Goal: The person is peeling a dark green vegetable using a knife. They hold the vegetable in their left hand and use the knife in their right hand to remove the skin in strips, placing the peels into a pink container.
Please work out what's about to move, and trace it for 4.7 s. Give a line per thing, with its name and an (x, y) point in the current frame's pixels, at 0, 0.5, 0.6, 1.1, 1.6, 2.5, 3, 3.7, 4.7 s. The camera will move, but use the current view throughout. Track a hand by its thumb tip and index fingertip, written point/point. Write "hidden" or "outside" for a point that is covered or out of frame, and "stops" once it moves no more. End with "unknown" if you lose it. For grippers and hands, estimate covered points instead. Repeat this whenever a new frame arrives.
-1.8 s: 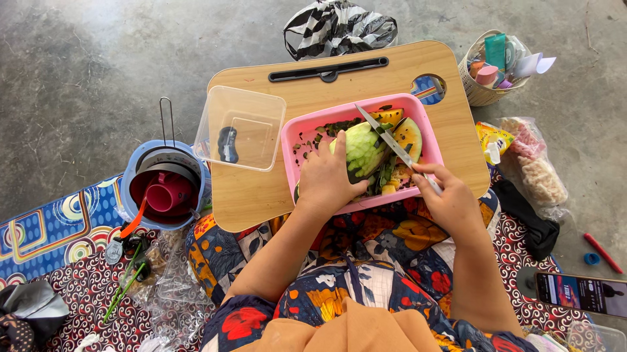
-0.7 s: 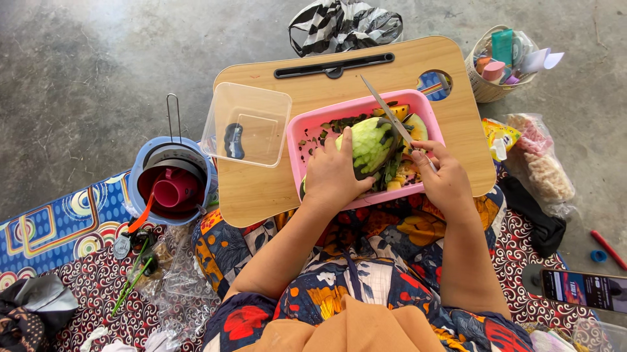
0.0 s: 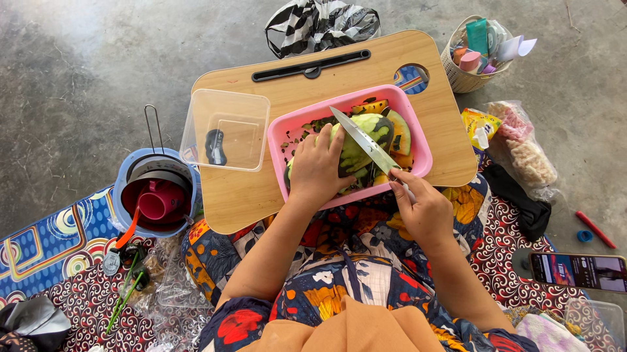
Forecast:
white-handled kitchen knife: (373, 151) (370, 129) (372, 119) (372, 141) (362, 124) (377, 144) (374, 142) (362, 119) (379, 114)
right hand: (393, 183)/(394, 170) (385, 161)/(388, 150) (390, 153)/(392, 142) (389, 174)/(392, 162) (379, 154)/(381, 143) (396, 174)/(397, 165) (392, 170)/(393, 160) (380, 149)/(381, 140) (396, 144)/(398, 136)

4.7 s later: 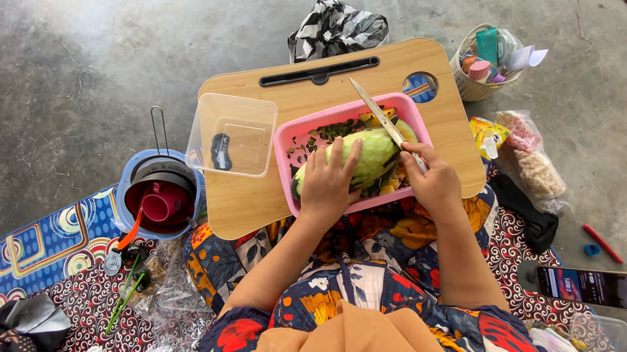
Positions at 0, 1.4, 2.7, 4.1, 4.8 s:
partly peeled green watermelon piece: (359, 158) (335, 178) (328, 173) stops
white-handled kitchen knife: (388, 124) (361, 165) (302, 181) (321, 191) (311, 182)
left hand: (356, 195)/(358, 139) (333, 213)/(302, 181) (325, 220)/(296, 188) (326, 219)/(290, 191) (324, 218)/(290, 190)
right hand: (405, 155)/(406, 146) (385, 193)/(381, 179) (326, 203)/(326, 193) (350, 209)/(349, 200) (333, 200)/(337, 191)

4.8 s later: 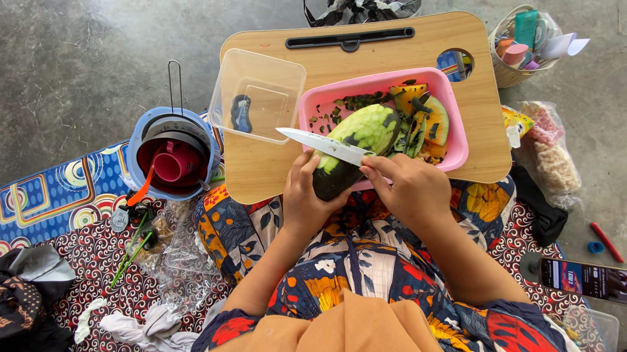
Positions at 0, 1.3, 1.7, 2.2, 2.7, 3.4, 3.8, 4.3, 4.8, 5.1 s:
white-handled kitchen knife: (342, 151) (331, 146) (360, 156) (334, 144) (353, 150) (374, 142) (356, 171) (332, 187) (315, 177) (323, 180)
right hand: (364, 170)/(368, 162) (353, 164)/(355, 158) (384, 178)/(388, 170) (355, 164)/(359, 157) (379, 173)/(382, 164) (397, 161)/(397, 154) (384, 192)/(380, 182) (359, 208)/(360, 198) (339, 197)/(341, 186) (350, 199)/(352, 188)

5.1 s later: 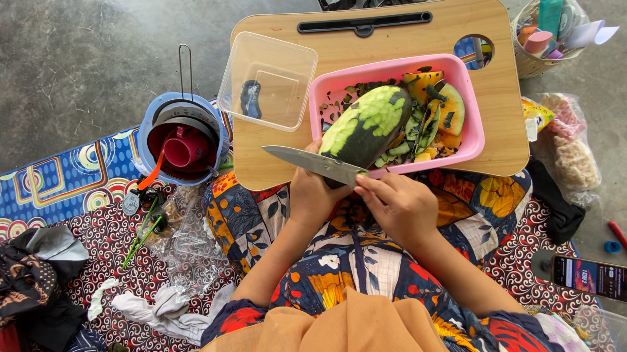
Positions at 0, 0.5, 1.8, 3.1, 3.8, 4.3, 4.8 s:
white-handled kitchen knife: (332, 168) (325, 164) (348, 169) (344, 163) (365, 169) (326, 153) (370, 166)
right hand: (359, 189)/(361, 178) (352, 185)/(354, 176) (373, 190)/(376, 180) (368, 184)/(372, 173) (389, 192)/(393, 182) (350, 173)/(354, 163) (395, 187)/(399, 176)

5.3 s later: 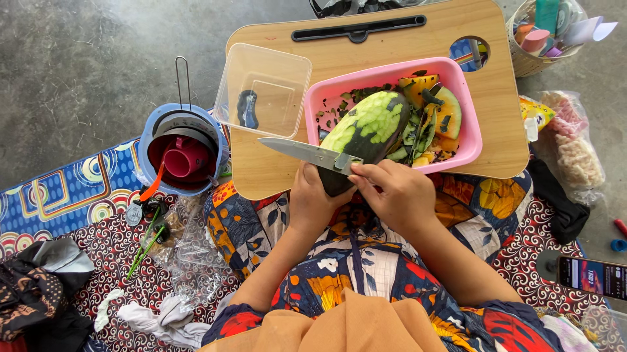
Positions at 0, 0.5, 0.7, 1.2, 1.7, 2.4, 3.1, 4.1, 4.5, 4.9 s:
white-handled kitchen knife: (328, 159) (358, 169) (352, 166) (329, 159) (373, 172) (335, 160) (347, 164) (367, 168) (330, 155) (351, 162)
right hand: (353, 179)/(356, 169) (385, 191)/(390, 181) (380, 189)/(384, 177) (354, 180)/(357, 170) (401, 196)/(406, 184) (361, 183)/(365, 173) (373, 183)/(375, 175) (395, 190)/(398, 179) (354, 175)/(358, 165) (379, 183)/(382, 172)

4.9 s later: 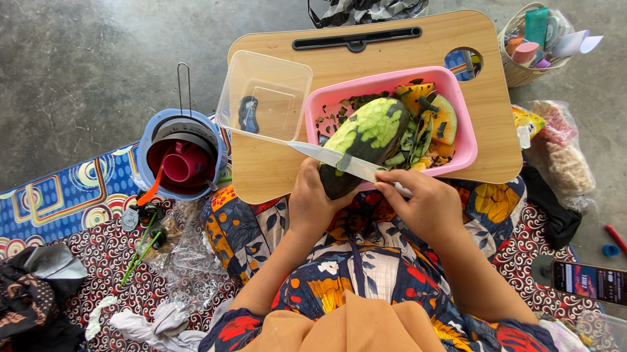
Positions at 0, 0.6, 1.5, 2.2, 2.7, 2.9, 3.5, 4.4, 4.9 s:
white-handled kitchen knife: (352, 165) (363, 167) (376, 178) (369, 174) (329, 158) (351, 162) (331, 157) (330, 155) (375, 168)
left hand: (356, 192)/(319, 159) (355, 189)/(318, 158) (357, 191)/(321, 167) (355, 192)/(336, 162) (359, 191)/(326, 174) (355, 191)/(329, 172) stops
right hand: (379, 186)/(382, 175) (390, 187)/(400, 160) (412, 210)/(411, 190) (405, 205)/(412, 193) (364, 186)/(369, 173) (389, 192)/(396, 181) (370, 181)/(376, 170) (368, 178)/(374, 167) (414, 194)/(422, 179)

